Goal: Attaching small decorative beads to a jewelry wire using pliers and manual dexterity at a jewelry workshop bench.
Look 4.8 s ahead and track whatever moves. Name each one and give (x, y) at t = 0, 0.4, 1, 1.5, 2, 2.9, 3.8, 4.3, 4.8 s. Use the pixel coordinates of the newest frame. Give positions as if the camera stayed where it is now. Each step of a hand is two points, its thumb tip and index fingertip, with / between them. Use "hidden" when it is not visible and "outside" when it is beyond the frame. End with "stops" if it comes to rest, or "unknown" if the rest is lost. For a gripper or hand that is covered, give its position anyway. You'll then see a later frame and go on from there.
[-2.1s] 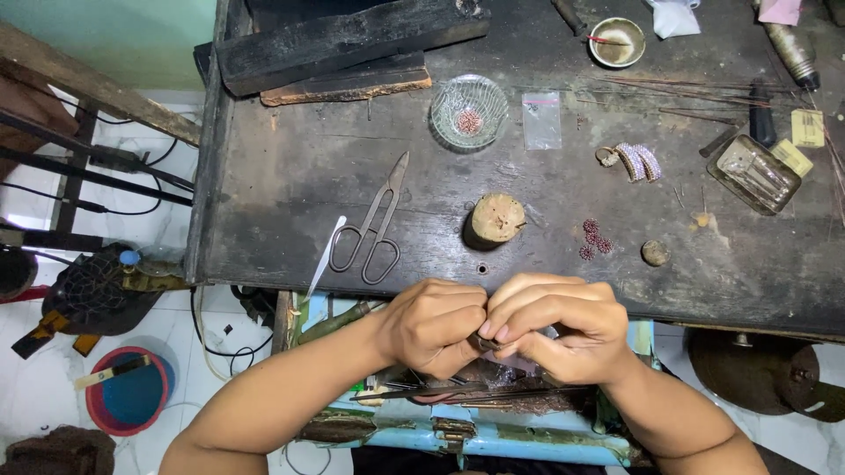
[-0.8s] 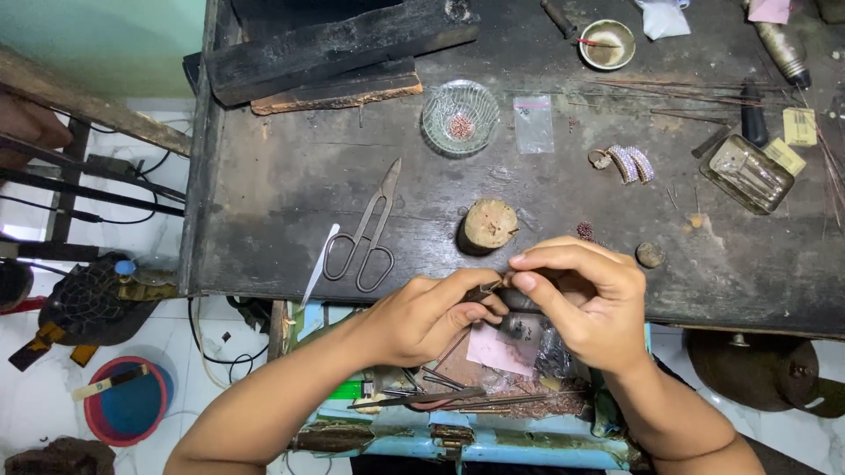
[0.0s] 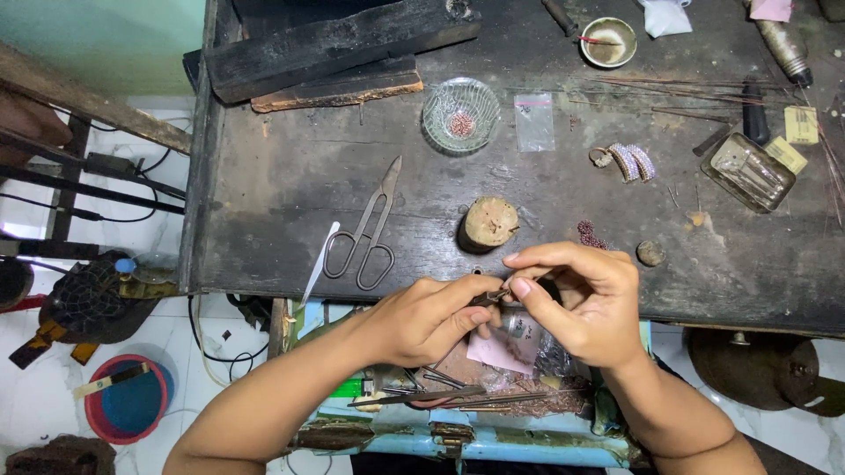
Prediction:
red-handled pliers: (486, 298) (483, 315) (487, 339) (488, 337) (484, 332) (482, 289) (480, 295) (465, 334) (466, 345)
small wire jewelry piece: (507, 286) (500, 309) (503, 336) (503, 333) (501, 328) (502, 282) (494, 293) (474, 336) (476, 348)
left hand: (481, 306)/(511, 290) (476, 320)/(493, 321) (488, 353)/(474, 348) (488, 349)/(467, 345) (487, 345)/(492, 328) (478, 303)/(495, 285) (478, 300)/(495, 285) (474, 317)/(468, 326) (475, 327)/(463, 332)
right hand: (514, 279)/(512, 265) (504, 304)/(500, 298) (518, 314)/(515, 329) (515, 317)/(512, 325) (512, 314)/(513, 324) (514, 282)/(520, 282) (498, 291)/(508, 297) (469, 334)/(478, 335) (491, 338)/(485, 341)

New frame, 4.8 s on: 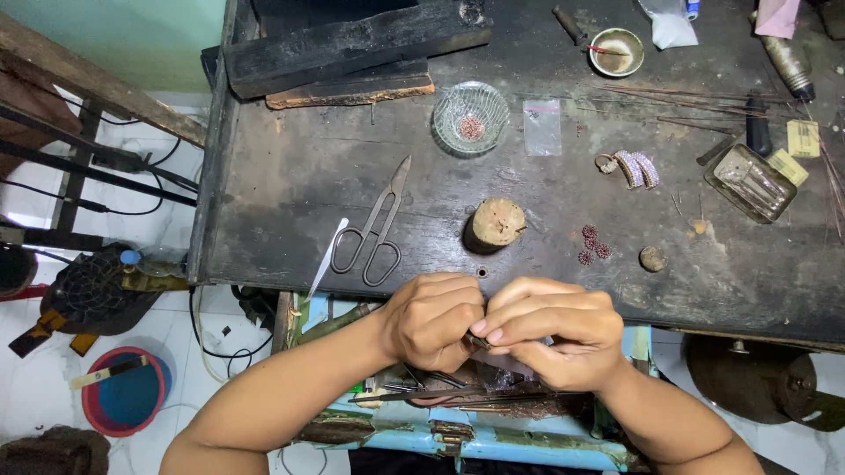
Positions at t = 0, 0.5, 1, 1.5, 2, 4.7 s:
red-handled pliers: (471, 342) (472, 343) (471, 336) (472, 340) (470, 331) (412, 198)
left hand: (481, 324)/(468, 328) (478, 324)/(466, 330) (475, 314)/(466, 326) (481, 324)/(474, 327) (472, 313)/(468, 320) (419, 205)/(407, 173)
right hand: (496, 335)/(491, 337) (496, 336)/(493, 341) (483, 341)/(486, 338) (488, 339)/(493, 345) (486, 341)/(489, 327) outside

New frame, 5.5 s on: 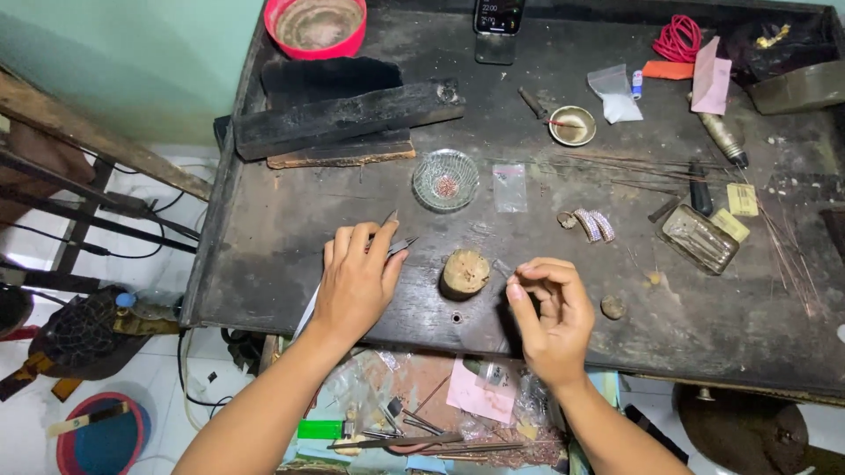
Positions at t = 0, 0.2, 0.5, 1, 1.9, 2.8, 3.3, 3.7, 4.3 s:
right hand: (516, 284)/(529, 274) (513, 283)/(521, 276) (503, 286)/(507, 278) (505, 289)/(509, 282) (521, 279)/(528, 269) (517, 282)/(523, 272) (518, 281)/(524, 272) (517, 282)/(523, 271) (514, 286)/(525, 244)

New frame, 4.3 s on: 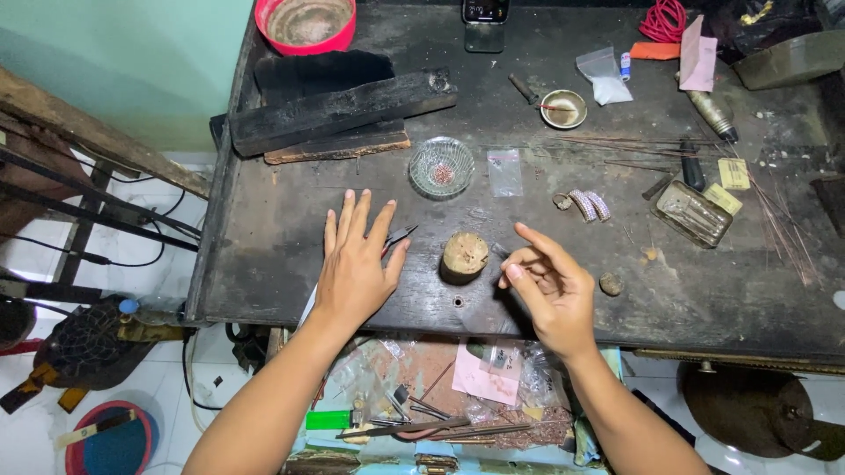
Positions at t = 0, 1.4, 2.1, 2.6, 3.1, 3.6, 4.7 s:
right hand: (512, 268)/(520, 226) (592, 282)/(557, 225) (596, 279)/(567, 223) (589, 277)/(562, 224) (580, 275)/(554, 225) (574, 274)/(549, 226) (576, 279)/(547, 228)

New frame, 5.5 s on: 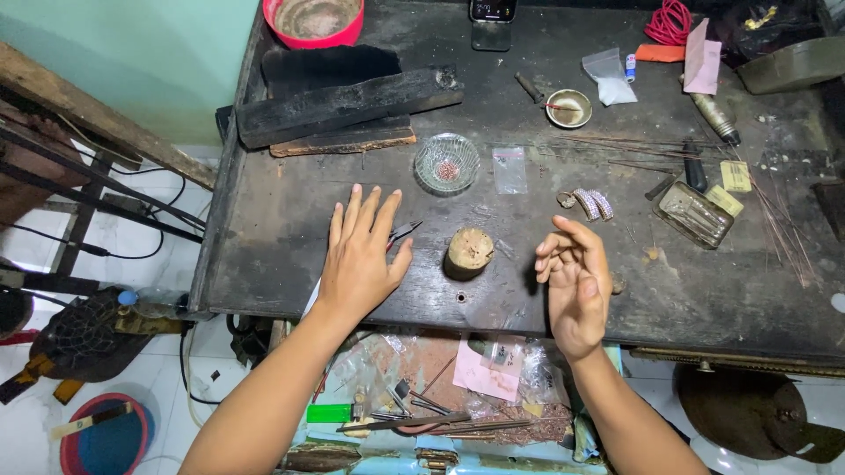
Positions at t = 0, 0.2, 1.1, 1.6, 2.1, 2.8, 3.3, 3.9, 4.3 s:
left hand: (407, 242)/(398, 195) (407, 242)/(398, 195) (407, 242)/(398, 196) (407, 242)/(398, 196) (407, 243)/(398, 196) (408, 241)/(399, 202) (408, 240)/(399, 210) (409, 240)/(399, 210) (404, 239)/(402, 222)
right hand: (590, 279)/(560, 223) (600, 276)/(553, 237) (600, 274)/(553, 255) (576, 274)/(556, 251) (578, 274)/(554, 250) (595, 269)/(562, 248) (587, 270)/(555, 251) (673, 241)/(674, 226) (613, 305)/(622, 282)

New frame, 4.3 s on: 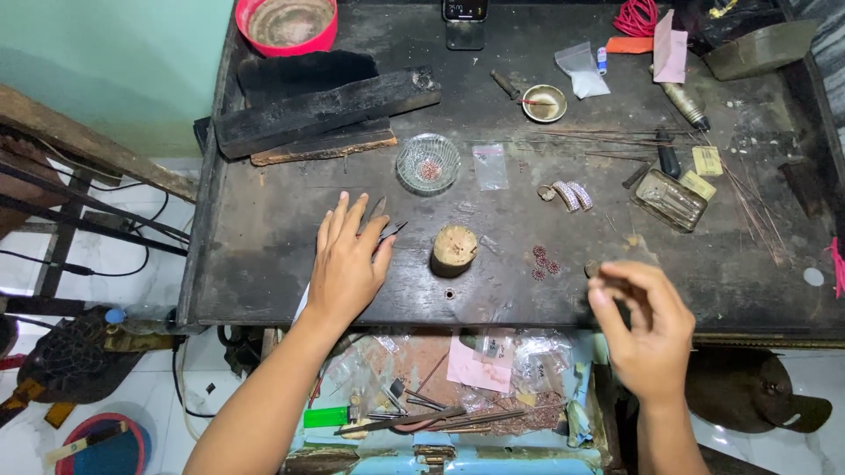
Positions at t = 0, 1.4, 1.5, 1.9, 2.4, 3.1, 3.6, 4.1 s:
red-handled pliers: (388, 234) hidden hidden (431, 398) stops
ribbed glass bowl of beads: (428, 164) (428, 164) (428, 164) (429, 167) (424, 167) (499, 203) (501, 219) (501, 219)
metal shears: (378, 210) (378, 210) (378, 210) (378, 210) (378, 210) (363, 245) (362, 249) (435, 394)
left hand: (390, 241)/(387, 224) (471, 408)/(466, 394) (481, 400)/(479, 385) (448, 335)/(453, 325) (341, 250)/(318, 223) (374, 272)/(351, 235) (360, 275)/(345, 254) (405, 401)/(406, 378)
right hand: (595, 294)/(602, 271) (505, 279)/(509, 257) (486, 242)/(492, 208) (424, 193)/(435, 122) (417, 161)/(430, 99) (497, 238)/(498, 149) (509, 264)/(522, 182) (530, 237)/(536, 175)

